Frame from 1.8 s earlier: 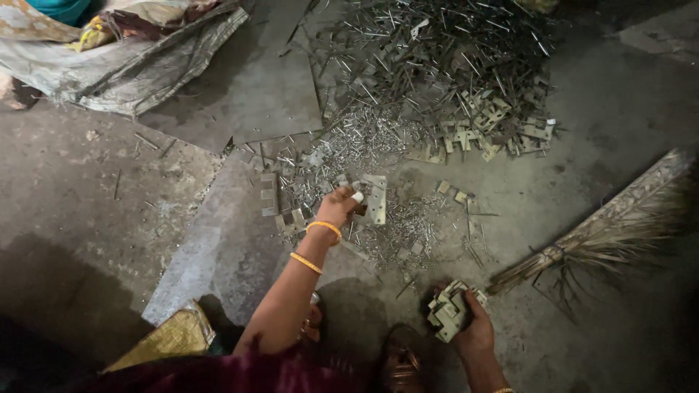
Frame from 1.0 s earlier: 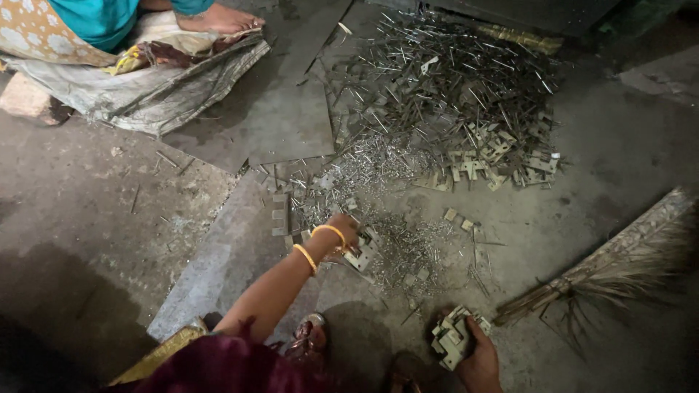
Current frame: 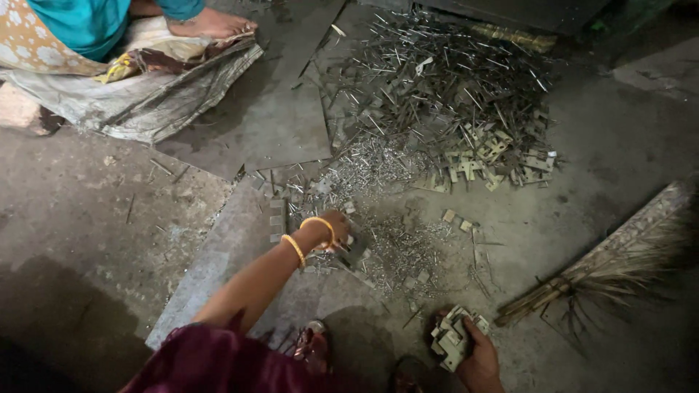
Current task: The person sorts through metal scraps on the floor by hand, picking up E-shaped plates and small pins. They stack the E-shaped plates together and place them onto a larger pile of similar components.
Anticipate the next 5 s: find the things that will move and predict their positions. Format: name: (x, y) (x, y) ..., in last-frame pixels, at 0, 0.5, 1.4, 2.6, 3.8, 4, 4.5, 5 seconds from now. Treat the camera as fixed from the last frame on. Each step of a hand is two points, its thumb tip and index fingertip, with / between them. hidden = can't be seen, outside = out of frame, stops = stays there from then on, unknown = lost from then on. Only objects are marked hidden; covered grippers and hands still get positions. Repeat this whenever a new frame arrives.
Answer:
stack of pale E-shaped metal plates: (454, 336) (455, 332) (449, 271) hidden hidden hidden hidden hidden
left hand: (345, 241)/(346, 233) (350, 239)/(354, 231) (455, 299)/(442, 267) outside (475, 161)/(475, 137) (481, 164)/(473, 125) (516, 159)/(520, 142) (452, 169)/(462, 160)
right hand: (468, 319)/(452, 313) (467, 315)/(452, 308) (460, 264)/(448, 258) (341, 343)/(328, 324) (553, 266)/(567, 250) (544, 246)/(558, 230) (536, 243)/(553, 218) (542, 241)/(560, 221)

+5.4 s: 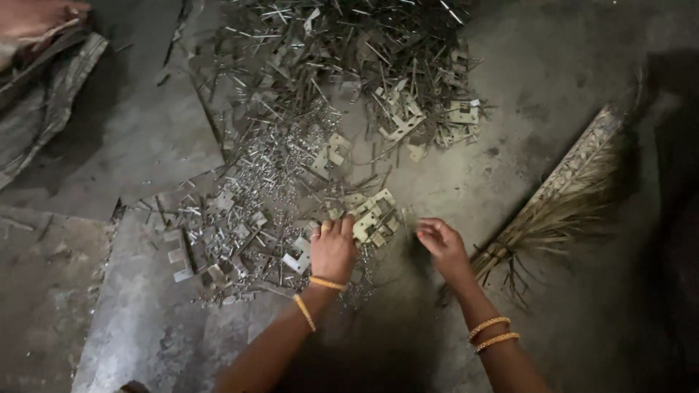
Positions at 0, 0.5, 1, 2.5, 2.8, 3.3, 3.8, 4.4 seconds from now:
stack of grey E-shaped metal plates: hidden (371, 270) (399, 268) (385, 271) (395, 276) (399, 265) (463, 238) (455, 235)
left hand: (352, 239)/(349, 219) (360, 276)/(354, 247) (301, 252)/(300, 230) (329, 255)/(329, 249) (320, 189)/(312, 185) (297, 173)/(293, 167) (270, 110)/(247, 84) (312, 250)/(318, 228)
right hand: (419, 232)/(416, 222) (393, 278)/(393, 268) (402, 270)/(396, 258) (391, 272)/(386, 261) (397, 274)/(391, 257) (403, 262)/(398, 249) (465, 242)/(467, 234) (460, 235)/(468, 246)

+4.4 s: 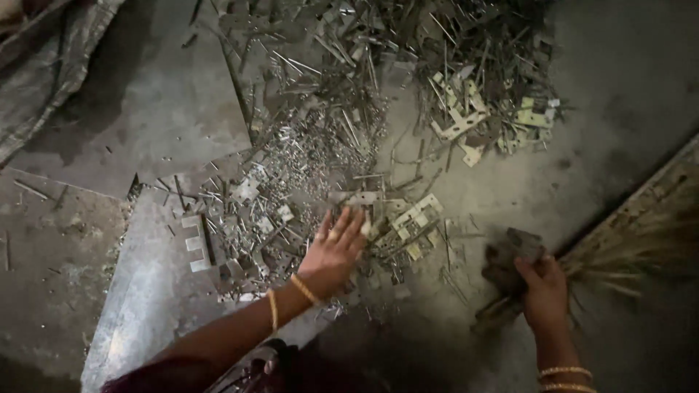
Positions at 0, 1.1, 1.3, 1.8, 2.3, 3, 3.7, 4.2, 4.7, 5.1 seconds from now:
stack of grey E-shaped metal plates: (513, 257) (443, 279) (448, 277) (514, 250) (510, 244) (509, 252) (478, 289) (482, 296) stops
left hand: (354, 255)/(362, 232) (437, 231)/(439, 227) (407, 167)/(406, 153) (451, 99)/(450, 57) (327, 16)/(313, 8) (392, 215)/(397, 199) (380, 229)/(366, 198) (379, 241)/(377, 215) (393, 235)/(385, 220) (396, 234)/(387, 211)
right hand: (520, 258)/(527, 270) (485, 270)/(436, 262) (457, 271)/(448, 257) (520, 253)/(523, 241) (514, 247)/(520, 234) (515, 249)/(517, 242) (492, 282)/(482, 266) (495, 289)/(480, 269) (495, 292)/(481, 273) (490, 290)/(476, 269)

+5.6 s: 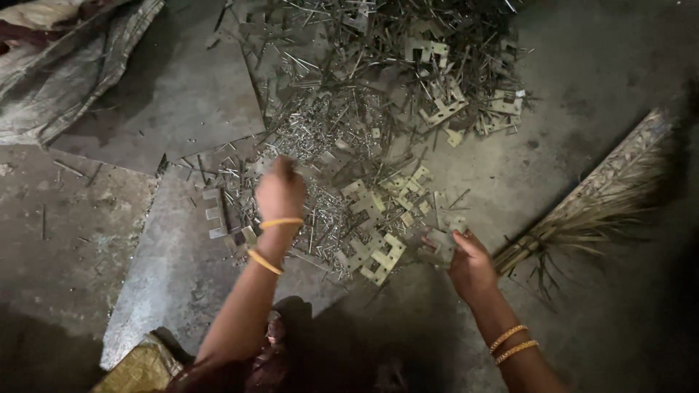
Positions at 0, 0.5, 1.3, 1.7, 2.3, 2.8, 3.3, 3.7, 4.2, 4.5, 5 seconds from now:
stack of grey E-shaped metal plates: (442, 240) (415, 231) (412, 243) (409, 237) (416, 219) (497, 184) (498, 201) (500, 194) (466, 187) (423, 183) (467, 183)
left hand: (295, 171)/(297, 169) (350, 208)/(331, 197) (355, 194)/(357, 186) (334, 166)/(321, 151) (392, 202)/(396, 191) (338, 61)/(330, 57) (326, 15)/(319, 13) (342, 97)/(350, 86) (347, 79)/(353, 61) (402, 132)/(405, 121) (359, 77)/(348, 48)
right hand: (456, 234)/(444, 223) (442, 216)/(410, 213) (416, 236)/(415, 225) (429, 215)/(409, 202) (426, 222)/(423, 208) (502, 174)/(512, 170) (500, 191)/(513, 189) (502, 187)/(515, 183) (491, 174)/(482, 172) (454, 166)/(437, 168) (473, 174)/(478, 164)

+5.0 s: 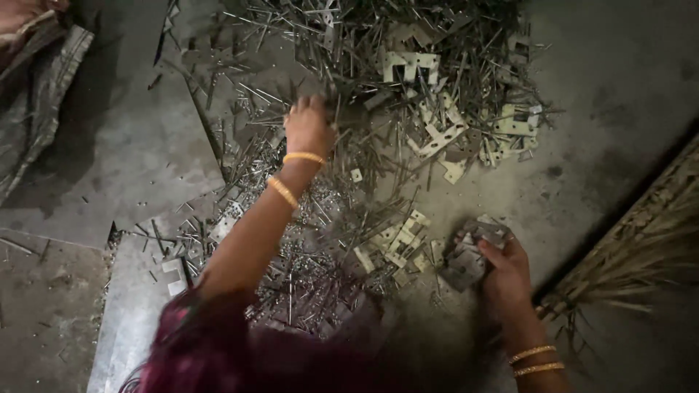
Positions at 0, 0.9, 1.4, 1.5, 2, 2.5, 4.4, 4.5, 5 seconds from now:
stack of grey E-shaped metal plates: (474, 251) (470, 253) (466, 253) (470, 254) (472, 254) (471, 262) (245, 236) (221, 224) (144, 175)
left hand: (335, 127)/(319, 97) (367, 250)/(373, 217) (376, 162)/(376, 144) (380, 171)/(378, 153) (257, 131)/(245, 115) (270, 183)/(272, 174) (270, 232)/(266, 212) (249, 222)/(237, 204) (165, 182)/(158, 165)
right hand: (480, 242)/(485, 225) (475, 240)/(482, 225) (475, 239)/(481, 223) (480, 244)/(484, 228) (481, 242)/(487, 227) (477, 249)/(480, 236) (438, 297)/(434, 270) (460, 283)/(453, 265) (469, 275)/(464, 261)

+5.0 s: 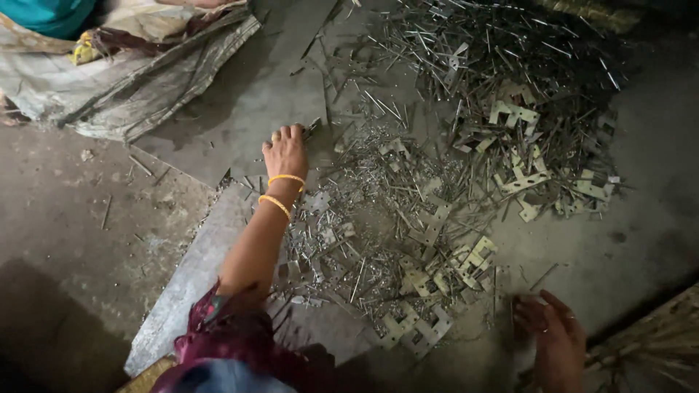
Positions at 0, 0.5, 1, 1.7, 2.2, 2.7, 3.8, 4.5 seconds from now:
stack of grey E-shaped metal plates: (307, 131) (305, 119) (307, 123) (340, 120) stops
pale E-shaped metal plate: (514, 115) (514, 115) (514, 115) (514, 115) (510, 143) hidden hidden hidden
left hand: (300, 144)/(300, 129) (303, 136)/(295, 119) (300, 127)/(284, 113) (437, 125)/(439, 101) (531, 158)/(545, 126) (515, 257)/(531, 237) (501, 226)/(510, 187) (457, 304)/(461, 296)
right hand: (550, 304)/(544, 293) (551, 297)/(549, 287) (553, 296)/(552, 286) (596, 287)/(625, 282) (587, 278)/(610, 271) (594, 278)/(617, 271) stops

